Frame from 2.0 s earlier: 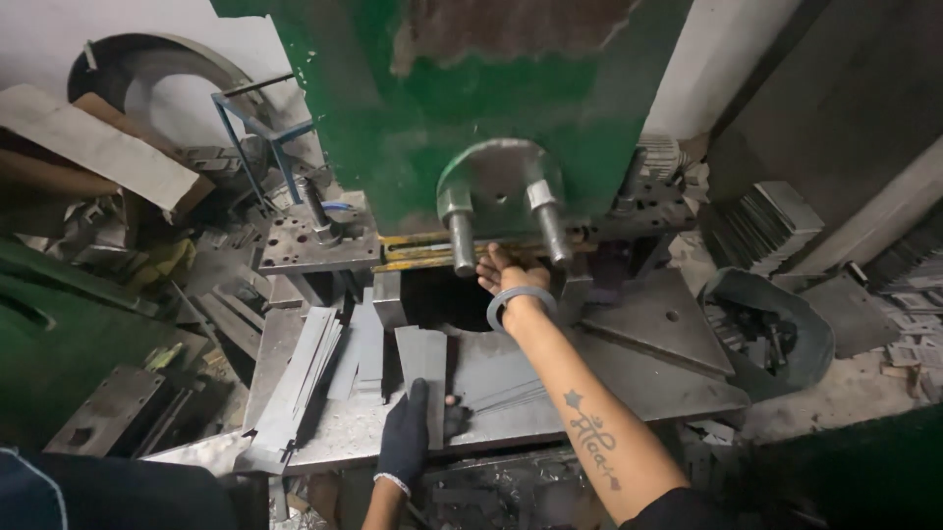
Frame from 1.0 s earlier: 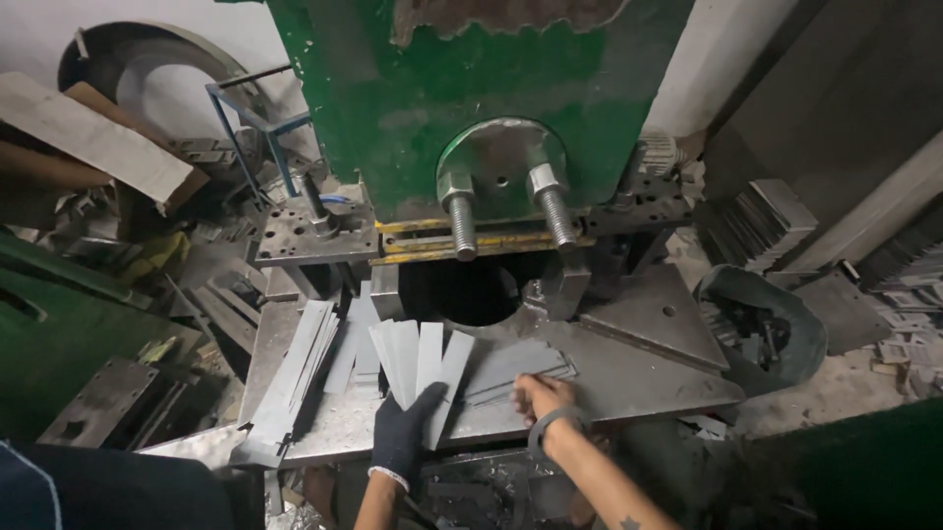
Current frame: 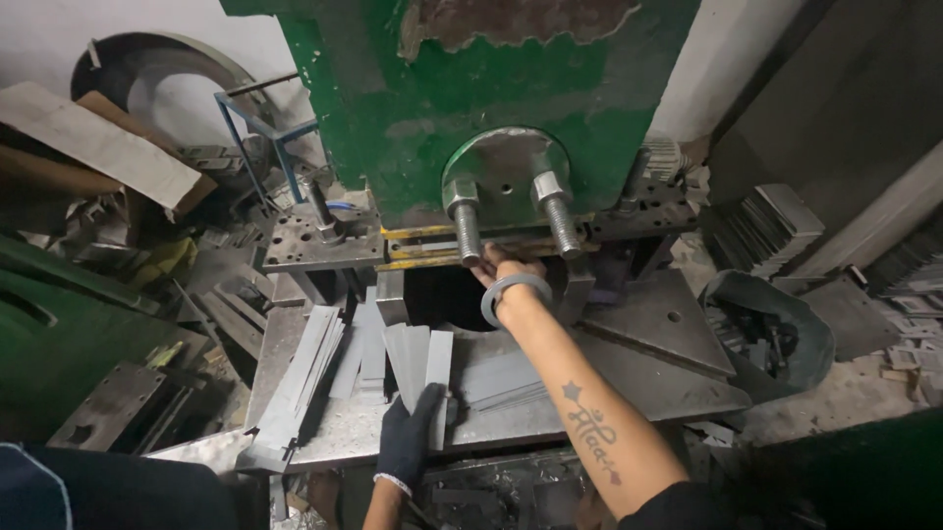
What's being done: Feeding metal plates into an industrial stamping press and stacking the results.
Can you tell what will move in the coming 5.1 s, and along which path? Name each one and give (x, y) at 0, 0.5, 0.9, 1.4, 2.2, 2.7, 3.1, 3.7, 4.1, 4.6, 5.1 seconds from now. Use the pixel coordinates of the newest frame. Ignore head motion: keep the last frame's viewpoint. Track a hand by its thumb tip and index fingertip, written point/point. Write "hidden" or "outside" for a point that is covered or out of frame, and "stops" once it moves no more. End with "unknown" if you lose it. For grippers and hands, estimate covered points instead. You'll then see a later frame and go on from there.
bunch of grey metal plates: (420, 372) (415, 375) (417, 372) (413, 372) (408, 367) (400, 369) (400, 371) (401, 372) (399, 373) (413, 374) (406, 376)
grey metal plate: (491, 247) (486, 248) (486, 250) (487, 250) (514, 365) hidden hidden hidden hidden hidden hidden
grey metal plate: hidden hidden hidden hidden (449, 396) (486, 242) (485, 244) (485, 254) (484, 255) (507, 369) (518, 367)
left hand: (434, 392)/(434, 399) (426, 391)/(432, 403) (428, 389)/(433, 400) (426, 389)/(430, 398) (432, 398)/(433, 400) (410, 387)/(431, 398) (410, 387)/(432, 397) (404, 389)/(439, 406) (394, 388)/(426, 395) (426, 392)/(423, 396) (434, 400)/(427, 401)
right hand: (493, 247)/(498, 249) (499, 248)/(502, 251) (501, 250)/(503, 250) (509, 263)/(497, 260) (456, 397)/(459, 390) (511, 254)/(506, 253) (499, 244)/(507, 247) (501, 254)/(507, 255) (503, 245)/(500, 244) (524, 377)/(520, 378) (471, 384)/(468, 379)

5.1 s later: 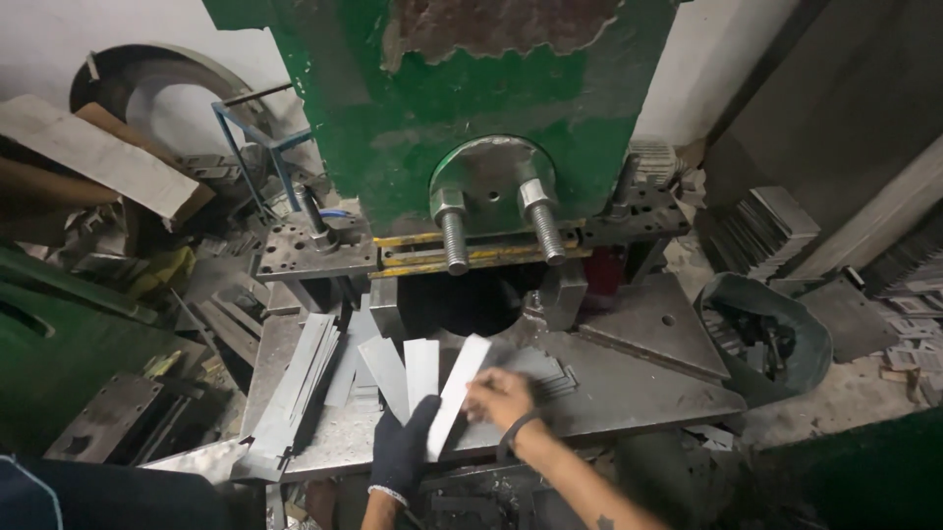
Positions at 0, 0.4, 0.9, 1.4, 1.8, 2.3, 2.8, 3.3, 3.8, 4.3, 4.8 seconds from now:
grey metal plate: (458, 393) (481, 257) (481, 254) (482, 255) (483, 261) (506, 374) (515, 368) hidden hidden hidden hidden
grey metal plate: hidden hidden hidden hidden hidden hidden (445, 397) (490, 250) stops
left hand: (432, 405)/(426, 406) (424, 401)/(420, 398) (426, 403)/(420, 400) (426, 402)/(420, 402) (419, 399)/(419, 401) (415, 394)/(421, 400) (425, 399)/(425, 404) (420, 394)/(433, 404) stops
right hand: (469, 389)/(466, 384) (500, 273)/(500, 266) (498, 255)/(504, 254) (520, 264)/(518, 258) (507, 257)/(505, 253) (530, 378)/(525, 378) (454, 400)/(454, 395) (532, 262)/(498, 257) (487, 251)/(488, 251) (500, 256)/(502, 256) (498, 252)/(501, 255)

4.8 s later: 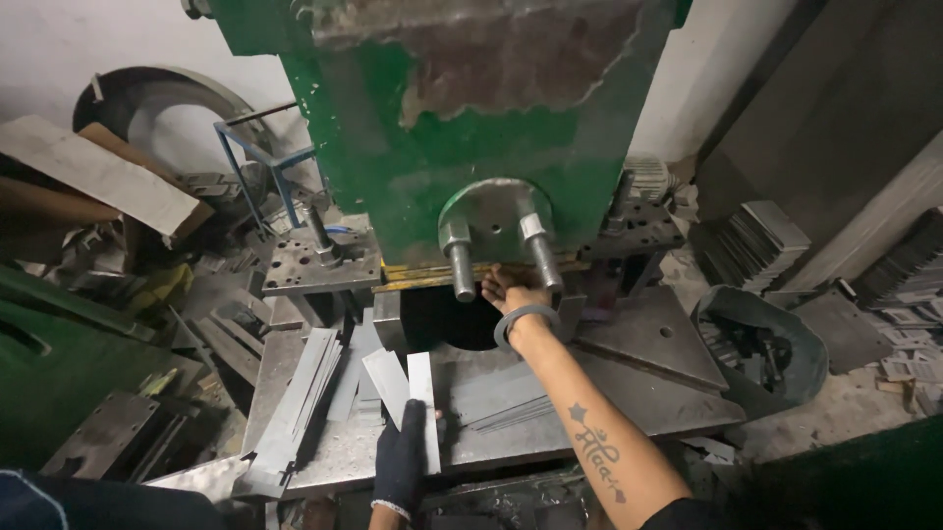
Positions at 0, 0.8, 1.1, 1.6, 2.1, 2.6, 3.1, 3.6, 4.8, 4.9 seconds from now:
grey metal plate: (488, 269) (506, 391) (514, 385) hidden hidden hidden hidden hidden hidden hidden
grey metal plate: (423, 405) (424, 407) (439, 417) (448, 420) (476, 277) (474, 266) (487, 268) (480, 260) (487, 312) (496, 353)
left hand: (412, 406)/(439, 420) (409, 406)/(436, 419) (428, 416)/(428, 422) (427, 416)/(432, 426) (412, 410)/(430, 419) (414, 409)/(430, 424) (409, 409)/(427, 421) (408, 407)/(425, 413) (414, 409)/(401, 400) (415, 409)/(410, 405)
right hand: (496, 268)/(499, 271) (523, 397)/(521, 398) (478, 417)/(481, 411) (455, 430)/(456, 421) (489, 288)/(487, 286) (487, 274)/(492, 276) (478, 265)/(484, 270) (489, 262)/(492, 263) (502, 320)/(495, 325) (513, 360)/(505, 364)

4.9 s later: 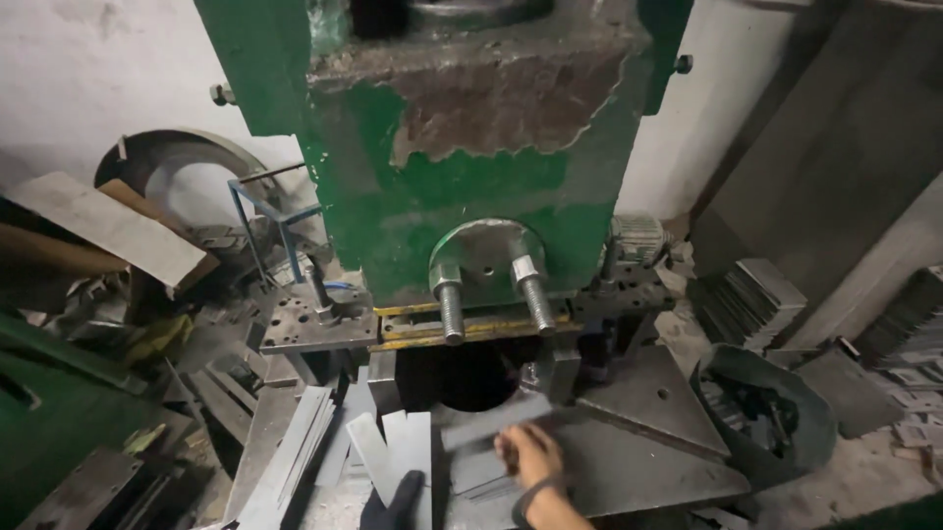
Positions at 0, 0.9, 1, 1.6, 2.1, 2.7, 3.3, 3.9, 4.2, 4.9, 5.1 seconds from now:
grey metal plate: hidden (485, 359) (481, 331) (483, 326) (486, 334) (489, 376) (511, 448) hidden hidden hidden hidden
grey metal plate: hidden hidden hidden (416, 475) (418, 478) (413, 480) (437, 492) (491, 327) (489, 328) (484, 330) (487, 336)
left hand: (412, 480)/(408, 475) (411, 479)/(417, 485) (411, 477)/(423, 482) (410, 479)/(427, 488) (402, 475)/(433, 490) (396, 476)/(429, 489) (426, 489)/(432, 490) (402, 474)/(430, 492) (399, 475)/(423, 486) (398, 472)/(430, 494) (397, 473)/(427, 494)
right hand: (514, 428)/(506, 432) (490, 369)/(495, 366) (488, 350)/(493, 344) (487, 333)/(491, 332) (491, 333)/(493, 334) (500, 387)/(495, 387) (451, 488)/(451, 476) (504, 334)/(521, 325) (500, 338)/(506, 334) (504, 337)/(505, 336) (524, 344)/(505, 339)

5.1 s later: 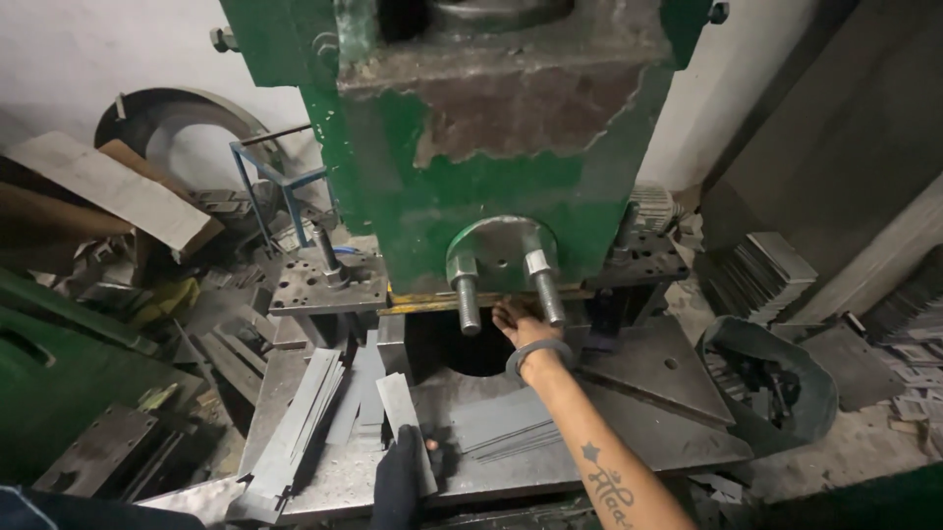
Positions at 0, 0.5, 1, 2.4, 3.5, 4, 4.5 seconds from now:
grey metal plate: (492, 299) (501, 365) (508, 412) stops
right hand: (530, 307)/(511, 302) (523, 369)/(515, 372) (627, 331)/(634, 333) (626, 313)/(635, 305) (618, 300)/(635, 300) (625, 294)/(649, 305) (626, 336)/(632, 323)

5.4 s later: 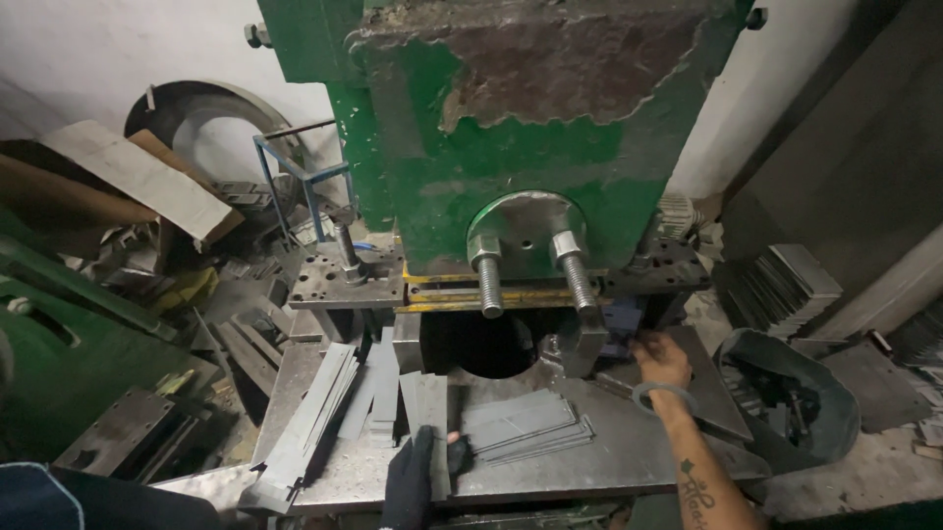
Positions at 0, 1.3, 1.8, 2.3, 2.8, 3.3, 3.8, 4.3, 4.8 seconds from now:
grey metal plate: hidden hidden (482, 396) (514, 298) (513, 299) (507, 299) (507, 304) (523, 432) (539, 419)
grey metal plate: hidden hidden hidden (432, 433) (434, 436) (433, 433) (431, 435) (435, 440) (469, 414)
left hand: (423, 433)/(447, 441) (429, 438)/(440, 447) (422, 436)/(425, 446) (426, 439)/(438, 444) (429, 441)/(435, 442) (420, 435)/(432, 442) (418, 438)/(434, 444) (427, 443)/(431, 445) (424, 441)/(435, 452)
right hand: (635, 347)/(642, 339) (517, 425)/(516, 410) (491, 400)/(492, 393) (514, 299)/(523, 298) (522, 303)/(529, 302) (521, 303)/(526, 303) (526, 302)/(531, 296) (542, 439)/(538, 440) (478, 417)/(479, 409)

